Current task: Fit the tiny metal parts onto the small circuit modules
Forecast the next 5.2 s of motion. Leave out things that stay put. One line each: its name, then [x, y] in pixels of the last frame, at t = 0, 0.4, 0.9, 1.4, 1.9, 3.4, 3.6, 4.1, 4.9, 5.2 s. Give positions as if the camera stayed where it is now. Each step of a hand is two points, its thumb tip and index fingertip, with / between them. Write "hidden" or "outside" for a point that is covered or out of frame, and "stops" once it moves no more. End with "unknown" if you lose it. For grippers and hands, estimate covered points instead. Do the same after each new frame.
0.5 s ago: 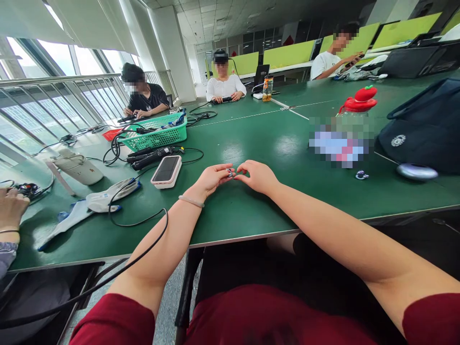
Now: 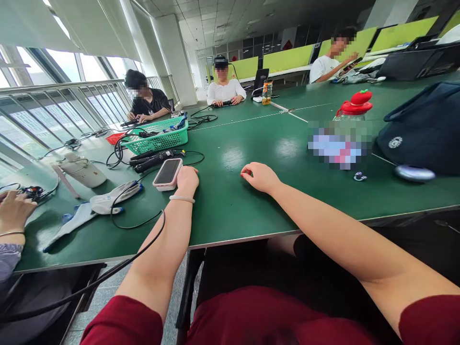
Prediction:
tiny silver metal clip: hidden hidden [228, 181] [236, 184] stops
left hand: [196, 175]/[199, 174] [198, 173]/[199, 172] [228, 170]/[232, 166] [229, 172]/[233, 170] [231, 176]/[236, 166] [239, 181]/[242, 168] [235, 179]/[239, 168] [232, 178]/[233, 172] stops
right hand: [243, 174]/[243, 177] [244, 175]/[243, 177] [238, 185]/[238, 179] [239, 183]/[239, 184] [240, 173]/[239, 176] [241, 176]/[240, 171] [240, 173]/[240, 174] [242, 179]/[242, 182] stops

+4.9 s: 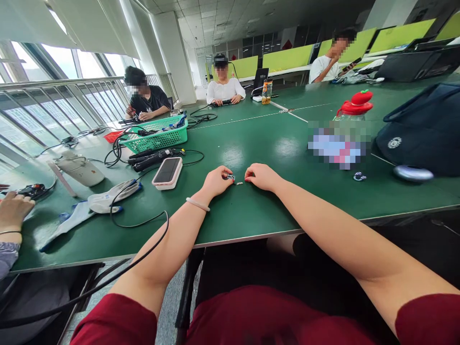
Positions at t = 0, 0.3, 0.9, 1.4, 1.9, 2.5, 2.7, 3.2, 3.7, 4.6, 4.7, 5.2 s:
left hand: [233, 180]/[231, 175] [233, 179]/[233, 174] [242, 184]/[238, 177] [233, 180]/[230, 174] [233, 181]/[231, 175] [241, 184]/[236, 178] [242, 185]/[238, 178] [230, 179]/[226, 173] [234, 180]/[230, 174] stops
right hand: [246, 179]/[246, 181] [244, 177]/[245, 181] [238, 175]/[237, 177] [240, 183]/[240, 185] [240, 182]/[241, 184] [240, 176]/[239, 179] [238, 177]/[238, 180] [236, 184]/[235, 184] [237, 176]/[237, 177] [240, 173]/[238, 174] [240, 182]/[240, 181] [241, 179]/[242, 184]

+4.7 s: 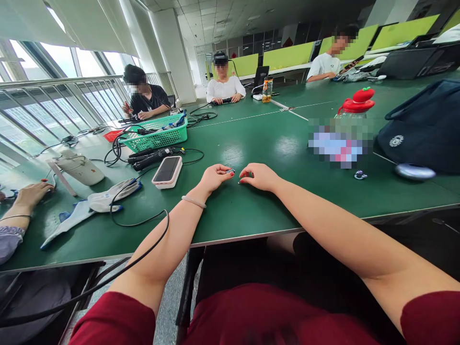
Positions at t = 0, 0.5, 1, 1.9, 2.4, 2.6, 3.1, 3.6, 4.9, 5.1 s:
left hand: [236, 175]/[230, 171] [236, 177]/[232, 173] [236, 177]/[232, 173] [238, 182]/[233, 175] [240, 182]/[236, 176] [240, 183]/[236, 176] [239, 177]/[237, 172] [216, 173]/[218, 168] [241, 170]/[244, 166] [237, 169]/[239, 166]
right hand: [240, 180]/[240, 179] [242, 178]/[242, 183] [239, 182]/[241, 184] [246, 173]/[245, 177] [240, 173]/[238, 176] [240, 173]/[237, 176] [236, 177]/[238, 176] [236, 176]/[239, 176] [238, 182]/[238, 180] [238, 181]/[237, 181]

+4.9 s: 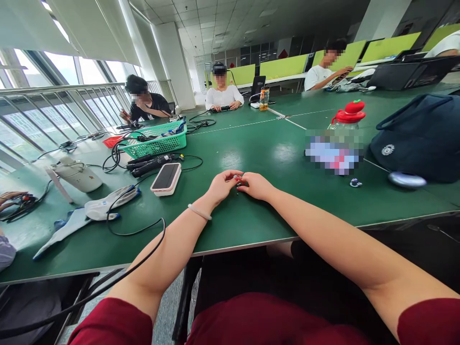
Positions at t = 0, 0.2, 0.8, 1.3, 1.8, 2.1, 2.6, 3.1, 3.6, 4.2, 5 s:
right hand: [237, 189]/[237, 187] [237, 188]/[235, 188] [242, 187]/[239, 185] [241, 184]/[244, 187] [242, 182]/[243, 183] [242, 181]/[242, 182] [241, 179]/[241, 176] [240, 180]/[239, 175] [240, 179]/[238, 174] [242, 181]/[239, 176] [242, 176]/[240, 171]

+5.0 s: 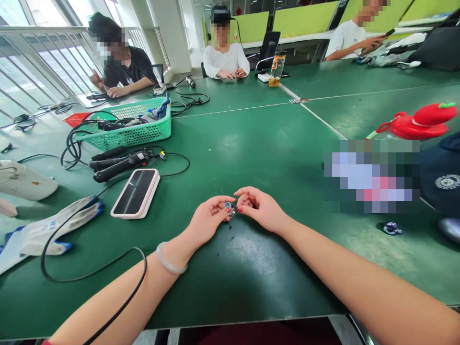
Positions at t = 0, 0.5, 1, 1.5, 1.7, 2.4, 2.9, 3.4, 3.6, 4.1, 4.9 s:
small blue circuit module: [229, 206] [230, 200] [229, 196] [230, 198] [233, 200] [237, 205] [231, 197] [231, 196] [231, 197] [231, 197] [236, 200]
tiny silver metal clip: [232, 213] [232, 213] [233, 217] [234, 218] [234, 218] [234, 218] [233, 218] [239, 213] [240, 208] [240, 210] [242, 214]
left hand: [231, 211]/[235, 202] [234, 199]/[232, 193] [233, 199]/[235, 190] [229, 203]/[235, 191] [231, 204]/[236, 193] [240, 211]/[241, 202] [230, 200]/[231, 192] [231, 200]/[232, 192] [231, 200]/[232, 192] [231, 201]/[232, 193] [238, 207]/[237, 198]
right hand: [239, 208]/[236, 197] [238, 217]/[234, 214] [238, 213]/[233, 217] [241, 210]/[242, 217] [244, 205]/[244, 211] [243, 204]/[241, 208] [236, 220]/[232, 216] [241, 208]/[242, 212] [244, 205]/[245, 210] [245, 206]/[245, 212] [247, 197]/[245, 204]

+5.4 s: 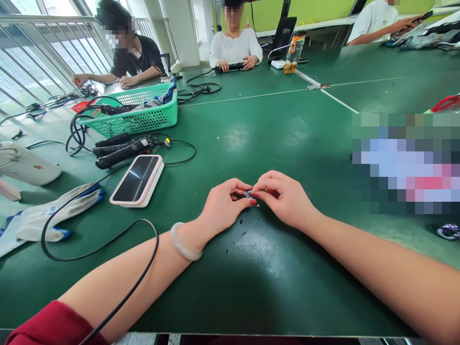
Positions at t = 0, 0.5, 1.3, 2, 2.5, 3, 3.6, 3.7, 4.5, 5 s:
small blue circuit module: [249, 195] [249, 196] [248, 195] [249, 195] [242, 182] [248, 189] [249, 188] [248, 184] [247, 185] [249, 188]
left hand: [256, 202]/[252, 192] [255, 202]/[253, 193] [257, 202]/[252, 192] [258, 202]/[252, 194] [245, 187]/[242, 180] [252, 195]/[248, 187] [257, 194]/[250, 187] [255, 190]/[248, 183] [250, 188]/[247, 181] [250, 193]/[249, 184]
right hand: [257, 190]/[253, 196] [256, 193]/[254, 197] [259, 192]/[255, 198] [257, 196]/[254, 200] [248, 218]/[242, 216] [258, 191]/[254, 194] [261, 188]/[256, 191] [266, 185]/[257, 186] [255, 203]/[254, 208] [262, 202]/[256, 202]

